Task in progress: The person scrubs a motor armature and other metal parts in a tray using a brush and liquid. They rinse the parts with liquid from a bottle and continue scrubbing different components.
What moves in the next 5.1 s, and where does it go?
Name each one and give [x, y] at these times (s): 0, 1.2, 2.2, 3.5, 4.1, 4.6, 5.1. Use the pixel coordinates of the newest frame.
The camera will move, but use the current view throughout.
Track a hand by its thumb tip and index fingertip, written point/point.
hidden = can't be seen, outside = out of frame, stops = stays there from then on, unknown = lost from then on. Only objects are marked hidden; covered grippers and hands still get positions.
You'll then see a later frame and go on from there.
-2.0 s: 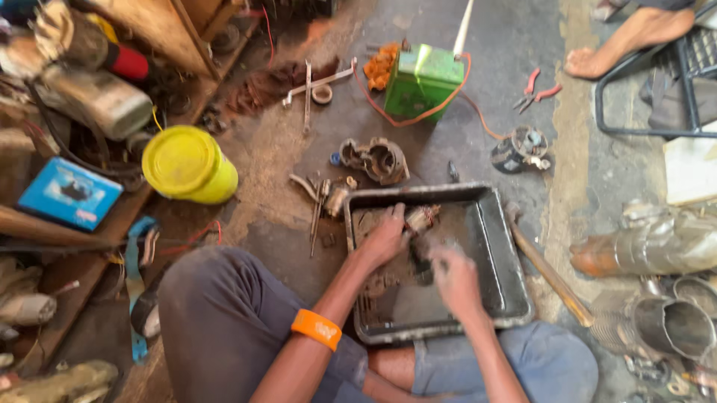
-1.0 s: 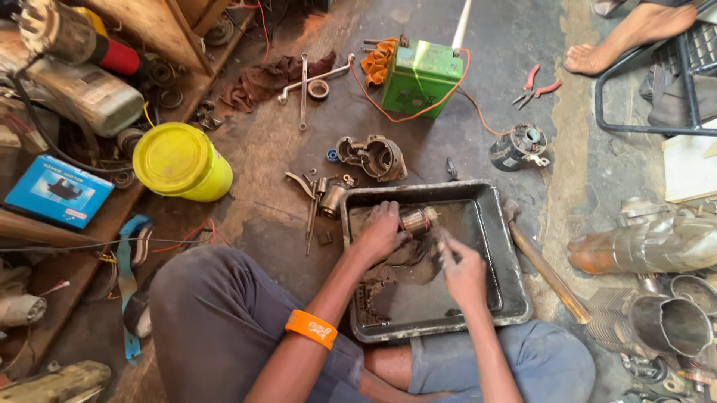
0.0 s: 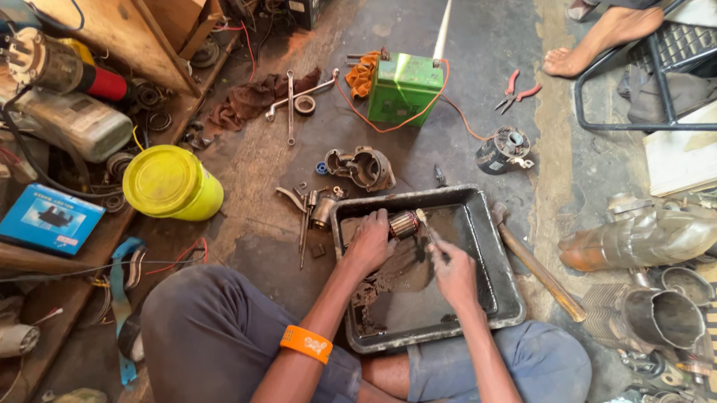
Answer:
metal motor armature: [400, 225] [400, 231] [408, 239] [407, 236] stops
small scrubbing brush: [430, 231] [420, 246] [432, 234] [443, 240] [436, 231] [441, 247] [438, 241]
left hand: [395, 242]/[385, 220] [387, 250]/[388, 218] [405, 256]/[401, 224] [405, 252]/[398, 230] [402, 254]/[399, 226] [402, 251]/[401, 226] [403, 248]/[400, 221]
right hand: [435, 256]/[436, 249] [427, 258]/[425, 247] [443, 254]/[442, 248] [451, 253]/[454, 246] [445, 247]/[446, 240] [445, 252]/[444, 240] [440, 255]/[444, 244]

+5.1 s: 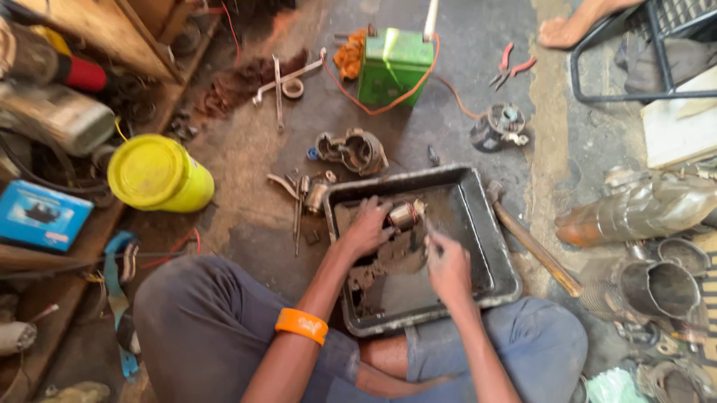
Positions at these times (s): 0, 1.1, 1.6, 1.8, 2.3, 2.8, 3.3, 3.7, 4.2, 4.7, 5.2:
small scrubbing brush: [428, 225] [414, 254] [404, 235] [408, 238] [409, 237] [415, 234] [431, 227] [437, 247] [432, 222] [437, 219] [433, 226]
right hand: [431, 239]/[435, 227] [424, 265]/[424, 257] [414, 246]/[411, 231] [420, 253]/[416, 244] [419, 249]/[417, 236] [421, 243]/[420, 225] [435, 236]/[435, 227] [441, 254]/[443, 245] [440, 232]/[441, 221] [442, 231]/[444, 223] [442, 243]/[447, 238]

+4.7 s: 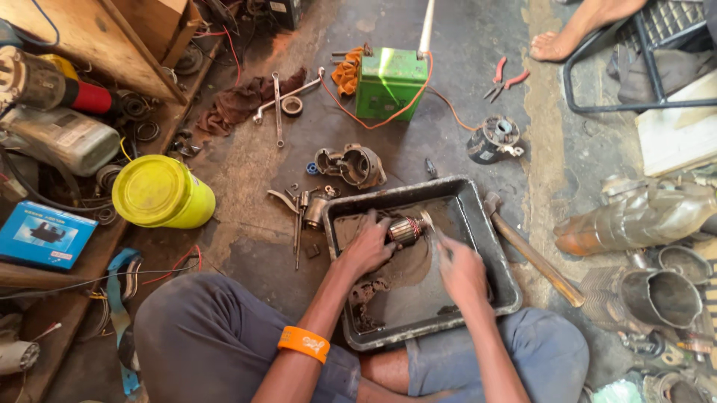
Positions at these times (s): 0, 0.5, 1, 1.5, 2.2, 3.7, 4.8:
metal motor armature: [399, 231] [394, 222] [397, 226] [401, 229] [397, 229] [387, 221] [395, 230]
small scrubbing brush: [435, 229] [431, 236] [429, 226] [428, 230] [429, 240] [393, 268] [433, 239]
left hand: [395, 244]/[389, 219] [389, 231]/[383, 214] [388, 237]/[387, 218] [396, 239]/[391, 210] [394, 247]/[388, 224] [385, 238]/[382, 200] [388, 236]/[385, 205]
right hand: [440, 241]/[442, 233] [440, 253]/[445, 248] [432, 239]/[435, 229] [433, 238]/[435, 231] [433, 254]/[437, 244] [406, 272]/[407, 267] [435, 240]/[440, 232]

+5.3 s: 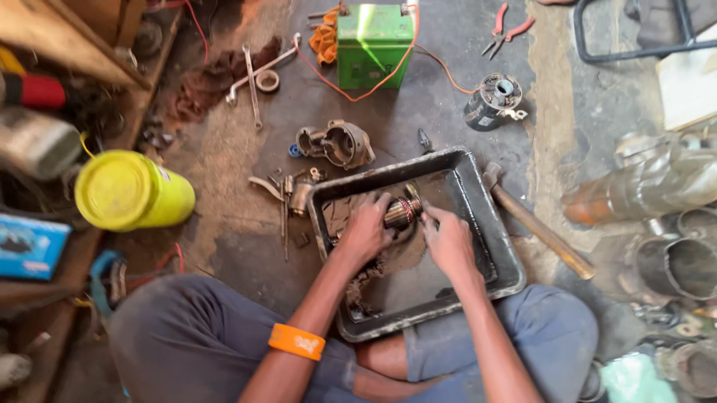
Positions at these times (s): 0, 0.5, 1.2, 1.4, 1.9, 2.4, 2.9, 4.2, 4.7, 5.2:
metal motor armature: [395, 214] [392, 212] [389, 205] [395, 218] [396, 214] [388, 207] [392, 208] [369, 237] [379, 232] [379, 228]
small scrubbing brush: [420, 206] [425, 208] [434, 221] [429, 216] [434, 217] [418, 237] [427, 207] [420, 261] [432, 238] [417, 251]
left hand: [392, 234]/[389, 198] [382, 233]/[390, 193] [376, 225]/[382, 193] [389, 235]/[388, 201] [386, 231]/[390, 196] [380, 227]/[380, 191] [388, 227]/[379, 190] [389, 239]/[344, 212] [373, 262]/[384, 206] [378, 241]/[368, 211]
right hand: [427, 221]/[430, 212] [434, 222]/[431, 215] [438, 237]/[439, 230] [439, 228]/[436, 215] [437, 218]/[433, 205] [431, 256]/[426, 244] [437, 220]/[437, 210] [427, 270]/[425, 261] [438, 256]/[438, 243] [428, 259]/[427, 258]

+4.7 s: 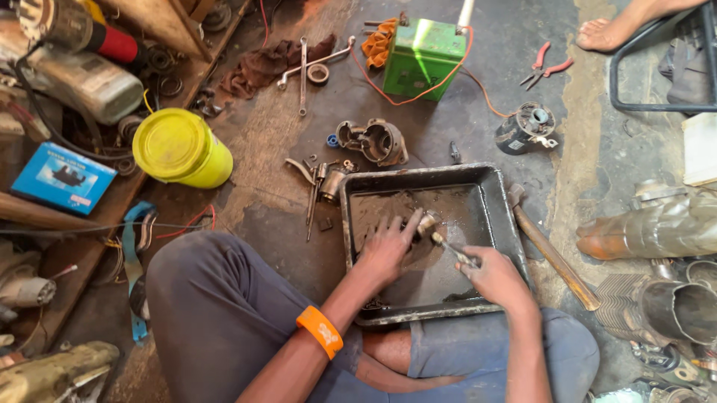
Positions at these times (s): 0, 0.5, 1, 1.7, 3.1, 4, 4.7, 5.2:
metal motor armature: [403, 233] [404, 229] [404, 217] [406, 212] [407, 222] [408, 225] [405, 218] [412, 217]
small scrubbing brush: [453, 250] [436, 259] [453, 233] [447, 223] [437, 234] [443, 228] [434, 261] [450, 218]
left hand: [391, 261]/[413, 209] [401, 242]/[397, 211] [413, 234]/[406, 207] [416, 228]/[404, 201] [417, 230]/[414, 203] [419, 236]/[414, 210] [417, 223]/[408, 202] [423, 230]/[421, 201]
right hand: [456, 267]/[457, 256] [446, 268]/[444, 268] [458, 244]/[458, 230] [443, 237]/[446, 224] [447, 240]/[446, 235] [447, 238]/[449, 229] [442, 267]/[443, 258] [452, 238]/[451, 232]

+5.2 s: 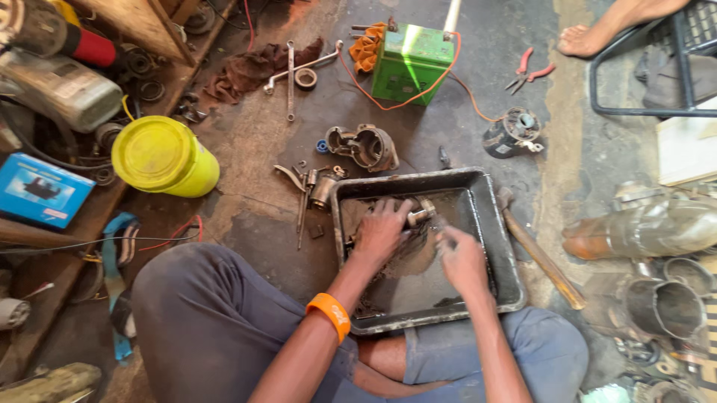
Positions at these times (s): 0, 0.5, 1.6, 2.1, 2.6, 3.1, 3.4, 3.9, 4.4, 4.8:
small scrubbing brush: [437, 223] [436, 227] [421, 259] [439, 223] [431, 223] [427, 232] [435, 219] [421, 244] [421, 249] [441, 230]
left hand: [410, 235]/[408, 206] [410, 237]/[406, 212] [388, 229]/[389, 205] [376, 233]/[396, 201] [382, 232]/[403, 203] [382, 230]/[400, 203] [379, 228]/[395, 203] [392, 238]/[396, 206] [378, 228]/[392, 204] [386, 233]/[397, 206]
right hand: [439, 243]/[437, 236] [441, 245]/[446, 235] [428, 265]/[429, 255] [440, 239]/[442, 227] [434, 244]/[437, 235] [433, 241]/[436, 230] [429, 240]/[432, 228] [428, 244]/[433, 233] [434, 264]/[431, 256] [442, 240]/[445, 231]

